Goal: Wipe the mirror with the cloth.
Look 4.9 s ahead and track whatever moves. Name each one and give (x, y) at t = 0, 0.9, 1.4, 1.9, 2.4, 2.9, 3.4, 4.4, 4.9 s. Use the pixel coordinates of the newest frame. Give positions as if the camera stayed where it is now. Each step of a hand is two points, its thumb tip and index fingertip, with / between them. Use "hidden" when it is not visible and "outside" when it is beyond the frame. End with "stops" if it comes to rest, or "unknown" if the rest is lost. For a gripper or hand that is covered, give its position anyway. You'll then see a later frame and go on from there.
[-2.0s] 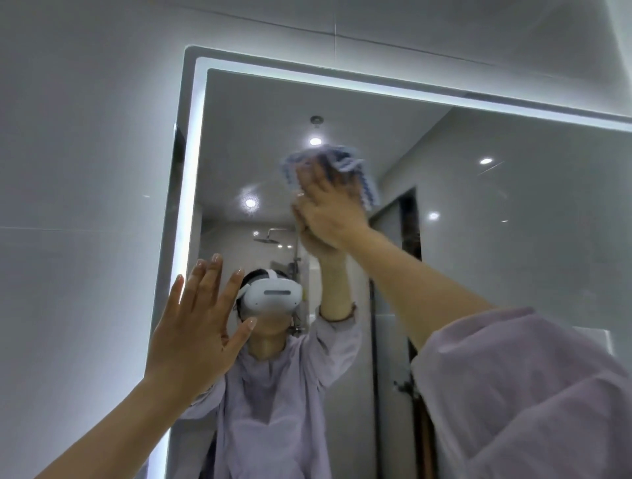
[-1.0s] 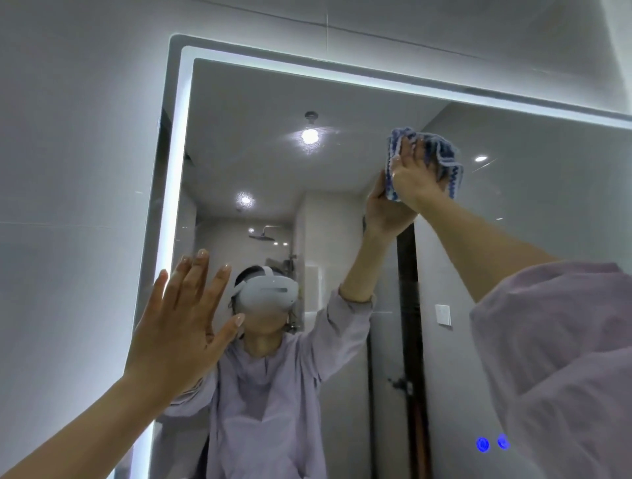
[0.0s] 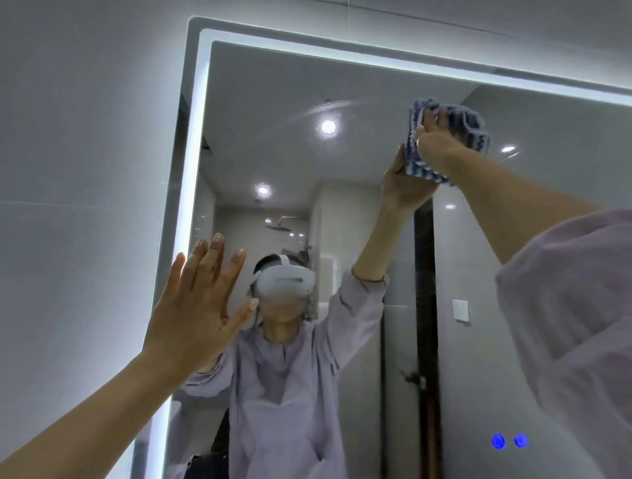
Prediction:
blue and white striped cloth: (444, 138) (450, 215) (395, 240) (493, 260) (494, 259) (534, 257) (544, 257) (575, 244) (547, 233)
left hand: (249, 304)/(234, 254) (253, 304)/(233, 255) (255, 305)/(233, 254) (252, 303)/(235, 257) (283, 305)/(253, 266) (467, 337)/(419, 281) (476, 337)/(433, 286) stops
right hand: (420, 128)/(428, 109) (424, 222)/(433, 189) (372, 256)/(372, 218) (467, 255)/(483, 228) (463, 260)/(477, 228) (502, 280)/(508, 237) (511, 275)/(522, 239) (545, 247)/(556, 216) (529, 255)/(521, 223)

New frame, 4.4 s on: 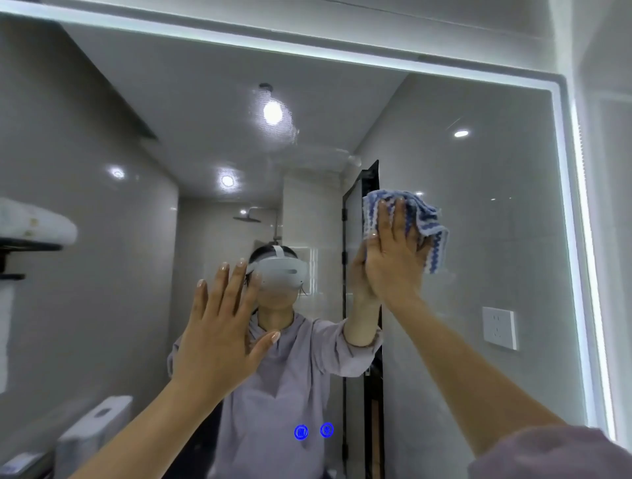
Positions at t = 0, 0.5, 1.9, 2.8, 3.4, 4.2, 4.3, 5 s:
blue and white striped cloth: (403, 227) (375, 217) (368, 189) (384, 175) (244, 179) (249, 175) (238, 171) (307, 125)
right hand: (376, 232)/(388, 199) (358, 240)/(351, 207) (343, 202)/(347, 162) (361, 182)/(361, 152) (230, 209)/(206, 187) (230, 206)/(210, 181) (220, 200)/(199, 177) (273, 128)/(275, 102)

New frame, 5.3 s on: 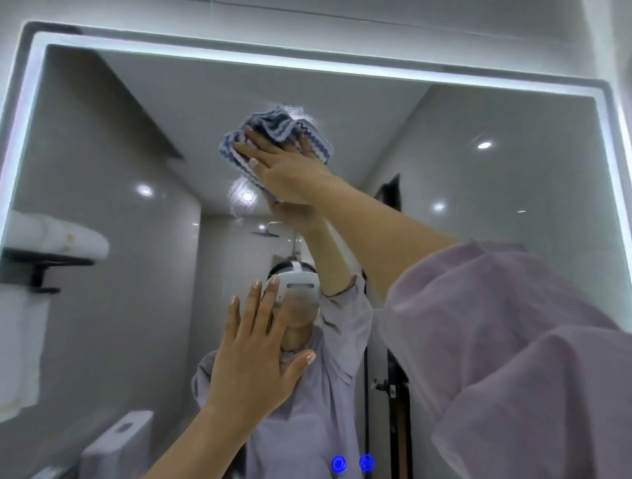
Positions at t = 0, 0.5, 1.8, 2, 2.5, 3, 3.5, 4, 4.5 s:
blue and white striped cloth: (275, 146) (361, 157) (361, 307) (392, 319) (376, 339) (404, 340) (529, 339) (528, 342) (453, 379)
left hand: (312, 350)/(287, 293) (312, 349)/(288, 289) (312, 351)/(288, 288) (310, 352)/(287, 291) (310, 353)/(288, 292) (310, 353)/(288, 292) (316, 355)/(283, 298) (348, 401)/(316, 332) (346, 397)/(314, 336)
right hand: (254, 159)/(240, 137) (328, 156)/(331, 128) (335, 334)/(328, 298) (367, 345)/(362, 308) (341, 363)/(340, 321) (385, 368)/(376, 325) (497, 350)/(501, 314) (491, 365)/(499, 316) (421, 413)/(420, 356)

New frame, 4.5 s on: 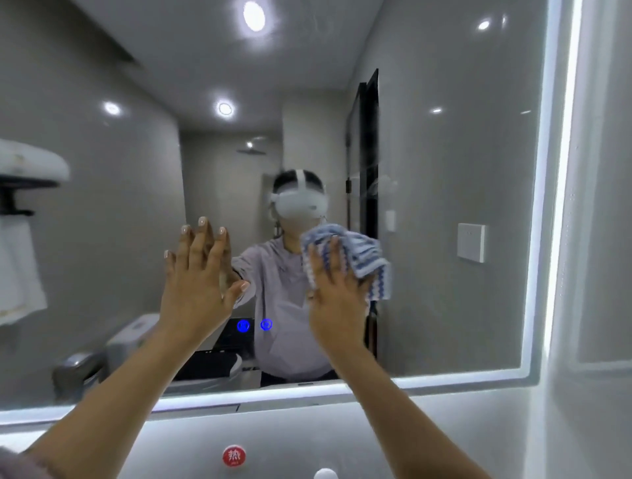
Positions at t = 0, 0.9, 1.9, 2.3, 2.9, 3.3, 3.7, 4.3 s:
blue and white striped cloth: (346, 261) (395, 278) (363, 327) (375, 342) (378, 344) (265, 370) (295, 362) (401, 266)
right hand: (318, 289)/(316, 242) (358, 284)/(373, 253) (338, 360)/(334, 314) (366, 375)/(357, 328) (352, 367)/(358, 330) (222, 444)/(230, 384) (274, 402)/(267, 361) (368, 274)/(390, 244)

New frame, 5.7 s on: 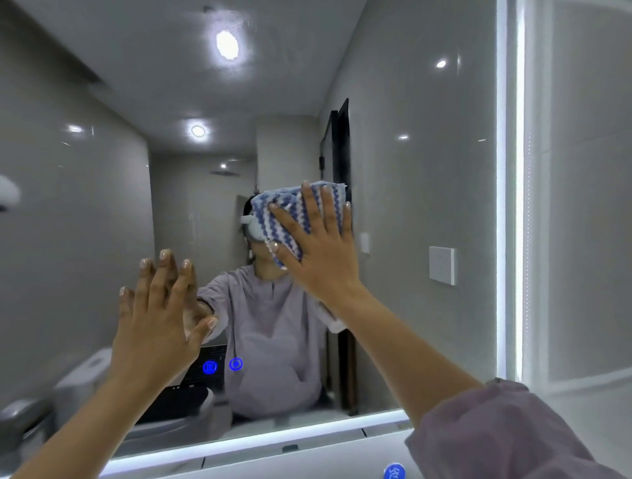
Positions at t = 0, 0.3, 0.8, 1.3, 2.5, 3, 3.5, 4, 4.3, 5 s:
blue and white striped cloth: (299, 219) (396, 196) (266, 212) (399, 182) (388, 234) (368, 284) (413, 279) (393, 344) (369, 391) (412, 393)
left hand: (212, 317)/(182, 263) (213, 318)/(183, 265) (211, 318)/(184, 267) (212, 316)/(186, 268) (211, 321)/(184, 265) (210, 323)/(184, 266) (213, 320)/(184, 263) (277, 339)/(250, 282) (338, 351)/(316, 310) (339, 349)/(317, 306)
right hand: (277, 243)/(284, 201) (363, 206)/(386, 172) (241, 239)/(243, 196) (369, 190)/(388, 157) (359, 244)/(381, 213) (343, 295)/(363, 265) (389, 281)/(422, 258) (367, 364)/(377, 331) (357, 420)/(354, 384) (387, 411)/(395, 377)

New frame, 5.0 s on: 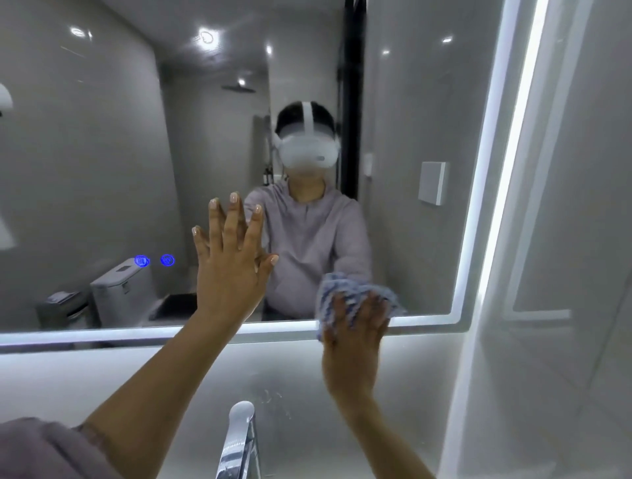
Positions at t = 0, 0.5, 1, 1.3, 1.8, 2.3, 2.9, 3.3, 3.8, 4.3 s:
blue and white striped cloth: (357, 305) (296, 320) (435, 286) (361, 294) (445, 299) (455, 222) (437, 261) (441, 253) (458, 135) (363, 192)
right hand: (327, 319)/(343, 289) (289, 345)/(279, 313) (412, 289)/(434, 266) (339, 307)/(346, 275) (429, 304)/(446, 287) (428, 227)/(450, 199) (413, 275)/(430, 241) (417, 265)/(436, 233) (427, 150)/(453, 112) (355, 215)/(349, 177)

